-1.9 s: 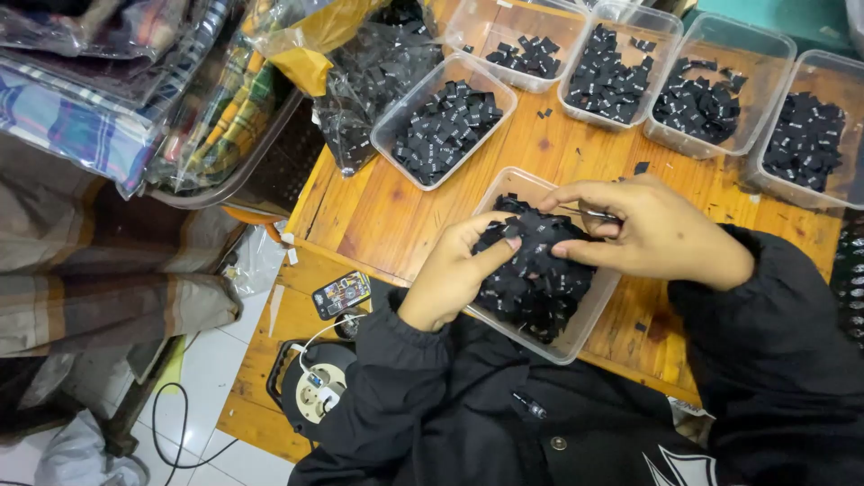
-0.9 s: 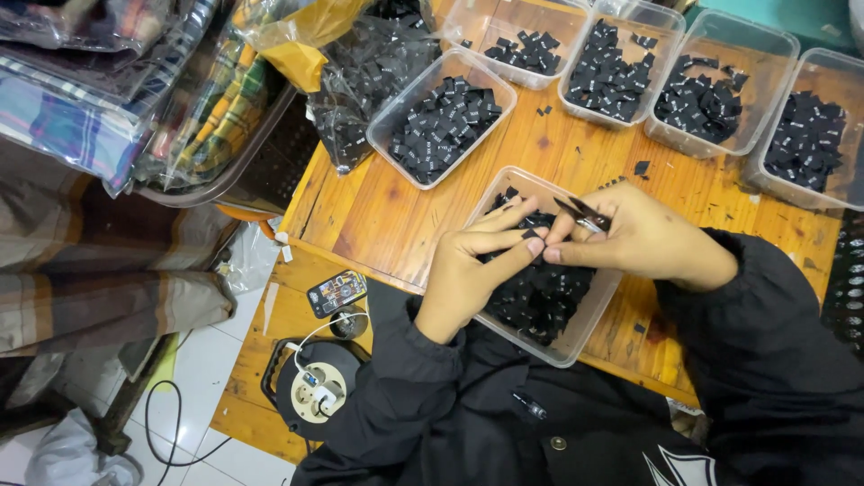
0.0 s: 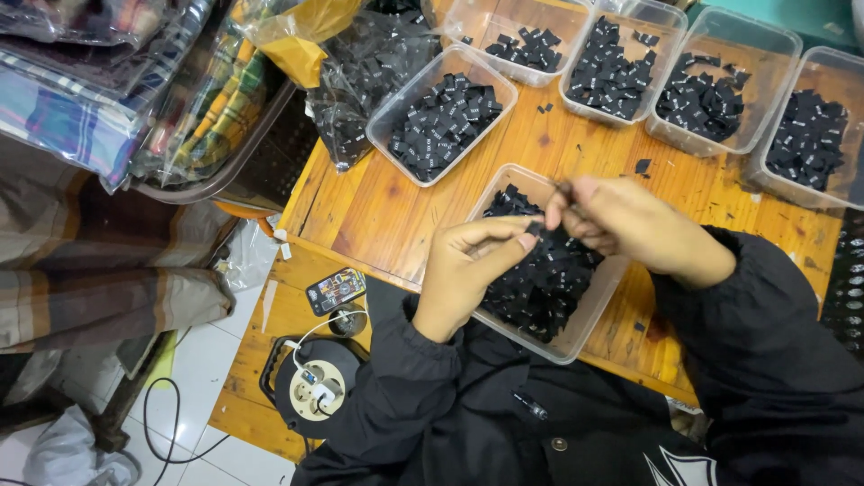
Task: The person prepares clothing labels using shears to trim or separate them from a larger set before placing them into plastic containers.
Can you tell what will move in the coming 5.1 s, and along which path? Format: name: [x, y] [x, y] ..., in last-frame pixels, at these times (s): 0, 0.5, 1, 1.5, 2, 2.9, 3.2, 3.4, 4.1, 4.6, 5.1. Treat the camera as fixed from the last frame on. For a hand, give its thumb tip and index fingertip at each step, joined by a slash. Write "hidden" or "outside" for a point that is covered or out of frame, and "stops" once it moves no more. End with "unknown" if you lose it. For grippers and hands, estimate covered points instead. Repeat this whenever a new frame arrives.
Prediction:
black thread snips: [572, 197] [545, 225] [543, 226] [544, 227] [545, 228] [554, 221] [550, 224] [543, 223] [540, 219] [558, 213] [563, 214]
left hand: [538, 238]/[535, 228] [528, 242]/[529, 237] [529, 240]/[532, 237] [528, 241]/[532, 236] [523, 238]/[529, 232] [520, 230]/[528, 221] [525, 230]/[529, 221] [521, 227]/[525, 219] [523, 226]/[523, 218] [519, 222]/[524, 217] [522, 223]/[523, 211]
right hand: [576, 182]/[555, 225] [550, 223]/[557, 263] [547, 225]/[562, 258] [546, 223]/[566, 257] [545, 220]/[567, 254] [549, 190]/[558, 249] [541, 201]/[563, 254] [538, 204]/[559, 256] [536, 201]/[561, 251] [554, 175]/[548, 232] [513, 237]/[517, 226]

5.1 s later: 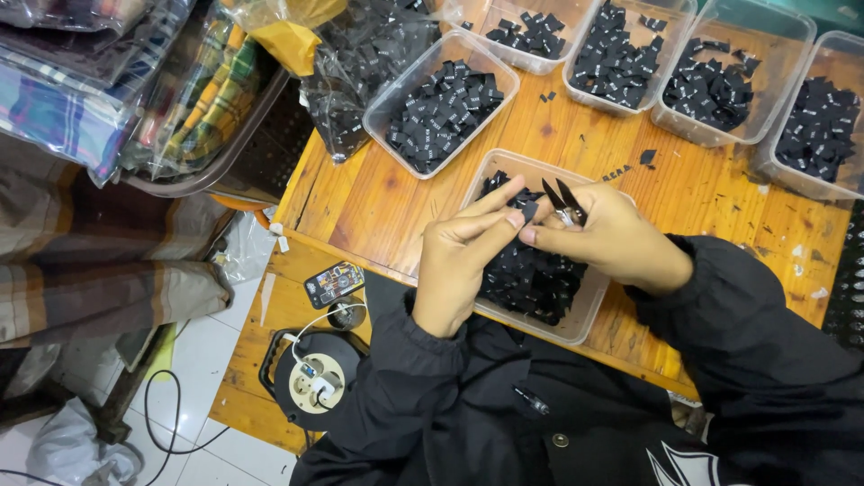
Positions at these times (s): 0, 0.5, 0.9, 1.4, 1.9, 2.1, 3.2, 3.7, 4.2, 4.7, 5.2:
black thread snips: [567, 207] [569, 207] [569, 203] [623, 174] outside outside [599, 182] [595, 187] [608, 175] [594, 195] [578, 197]
small black clothing label: [527, 215] [522, 222] [522, 220] [569, 201] hidden hidden hidden hidden hidden hidden hidden
small black clothing label: hidden hidden hidden hidden hidden hidden [539, 209] [539, 215] [549, 216] [536, 217] [522, 221]
left hand: [525, 217]/[526, 204] [517, 216]/[515, 211] [510, 211]/[507, 208] [518, 222]/[531, 212] [538, 277]/[533, 231] [502, 251]/[512, 259] [526, 229]/[531, 199] [545, 226]/[540, 212] [535, 230]/[541, 220] [518, 217]/[527, 206] [498, 211]/[524, 195]
right hand: [515, 230]/[519, 219] [531, 234]/[527, 225] [535, 244]/[529, 223] [575, 212]/[567, 198] [849, 111]/outside [817, 93]/[845, 106] [555, 215]/[545, 209] [551, 222]/[545, 211] [553, 200]/[544, 190] [551, 237]/[548, 228] [543, 229]/[544, 221]

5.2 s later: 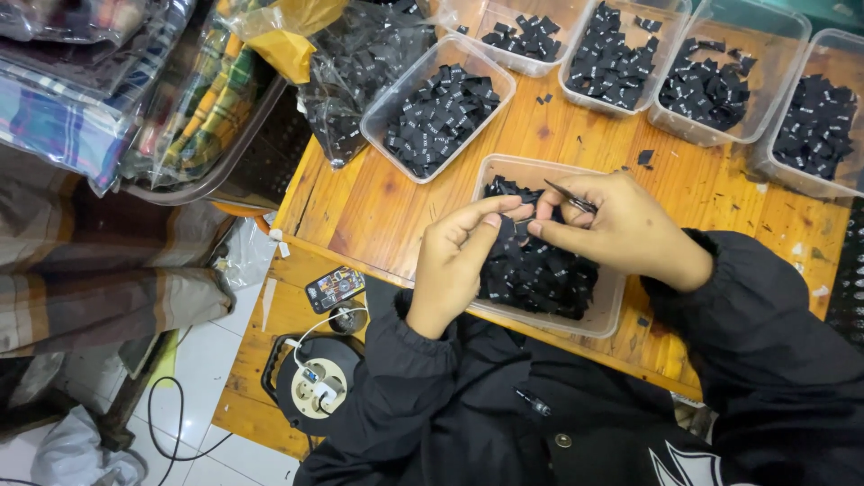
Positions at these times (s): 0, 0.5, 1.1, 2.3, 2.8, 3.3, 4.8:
black thread snips: [574, 200] [589, 207] [572, 203] [624, 170] [633, 164] [644, 159] hidden
left hand: [494, 215]/[520, 199] [510, 227]/[522, 198] [523, 247]/[510, 182] [574, 261]/[581, 261] [545, 263]/[570, 201] [586, 291]/[602, 246] [501, 219]/[508, 207]
right hand: [539, 232]/[540, 224] [565, 246]/[564, 236] [532, 234]/[531, 224] [585, 185]/[598, 202] [593, 176]/[609, 203] [601, 169]/[623, 195] [533, 241]/[516, 229]

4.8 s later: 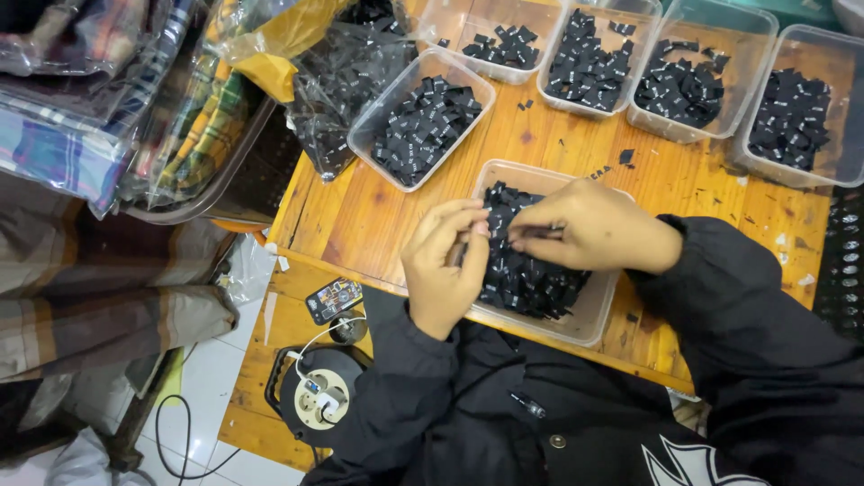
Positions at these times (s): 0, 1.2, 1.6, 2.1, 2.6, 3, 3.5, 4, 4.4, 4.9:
black thread snips: hidden [531, 215] [520, 224] stops
left hand: [482, 223]/[488, 212] [508, 224]/[505, 219] [512, 233]/[507, 227] [508, 237]/[505, 230] stops
right hand: [517, 243]/[500, 232] [531, 202]/[534, 254] [519, 209]/[546, 254] [518, 212]/[552, 254] stops

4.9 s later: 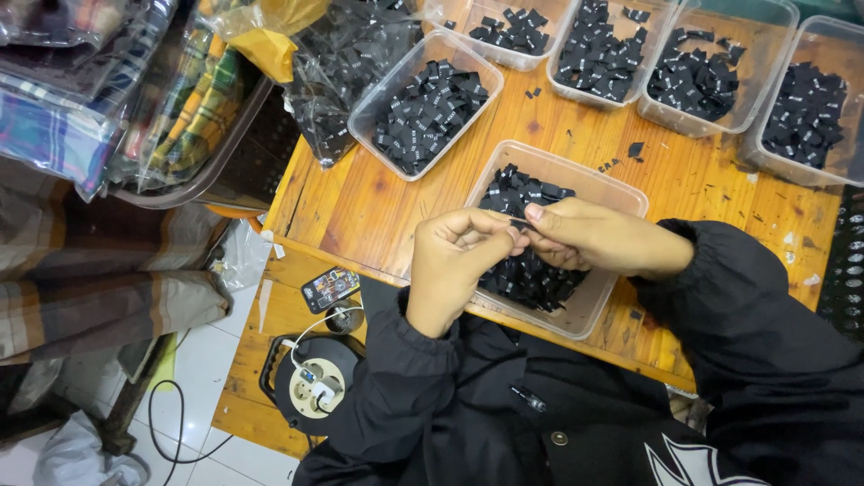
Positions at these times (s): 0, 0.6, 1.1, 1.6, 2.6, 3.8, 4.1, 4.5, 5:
black thread snips: [527, 223] [563, 197] [571, 188] [555, 200] [540, 216] [536, 213] [536, 213] [535, 213] [581, 182]
small black clothing label: [518, 225] [522, 208] [522, 209] [520, 210] [520, 203] stops
left hand: [517, 236]/[515, 229] [519, 220]/[516, 203] [514, 218]/[510, 206] [515, 208]/[516, 195] [526, 197]/[521, 186] [519, 201]/[517, 191] [516, 200]/[511, 190] [515, 202]/[511, 190] [506, 203]/[514, 194]
right hand: [524, 206]/[564, 248] [516, 224]/[522, 229] [530, 221]/[527, 208] [564, 165]/[529, 216] [541, 185]/[544, 243] [537, 183]/[548, 242] [536, 183]/[549, 242] [535, 188]/[549, 244] [529, 207]/[529, 187]

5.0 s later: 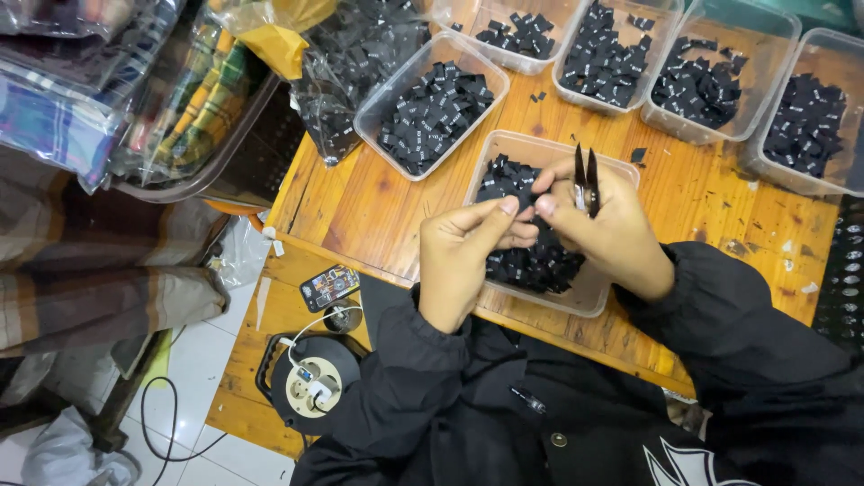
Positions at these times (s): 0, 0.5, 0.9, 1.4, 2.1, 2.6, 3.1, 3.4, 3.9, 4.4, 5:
black thread snips: [587, 185] [585, 177] [595, 129] [495, 65] [594, 201] [580, 217] [580, 213] [573, 223] [573, 228] [584, 218] [550, 241]
clear plastic tub of black labels: [545, 225] [545, 225] [539, 233] [517, 221] [528, 278] stops
small black clothing label: [525, 201] [530, 207] [521, 158] hidden hidden hidden hidden hidden hidden hidden hidden
small black clothing label: hidden hidden hidden hidden [536, 215] [533, 221] [531, 225] [527, 234] [528, 230] [531, 223] [528, 220]
left hand: [513, 204]/[520, 195] [517, 226]/[534, 214] [516, 273]/[516, 256] [500, 237]/[505, 231] [522, 225]/[529, 214] [536, 232]/[538, 214] [513, 215]/[527, 223] [532, 248]/[529, 225] [502, 224]/[519, 228] [525, 232]/[525, 227] [520, 230]/[520, 222]
right hand: [535, 209]/[535, 189] [542, 199]/[540, 196] [536, 147]/[543, 137] [468, 76]/[483, 97] [542, 228]/[545, 202] [542, 224]/[540, 218] [546, 215]/[548, 225] [536, 221]/[541, 235] [539, 226]/[544, 232] [598, 190]/[551, 220] [551, 215]/[543, 261]

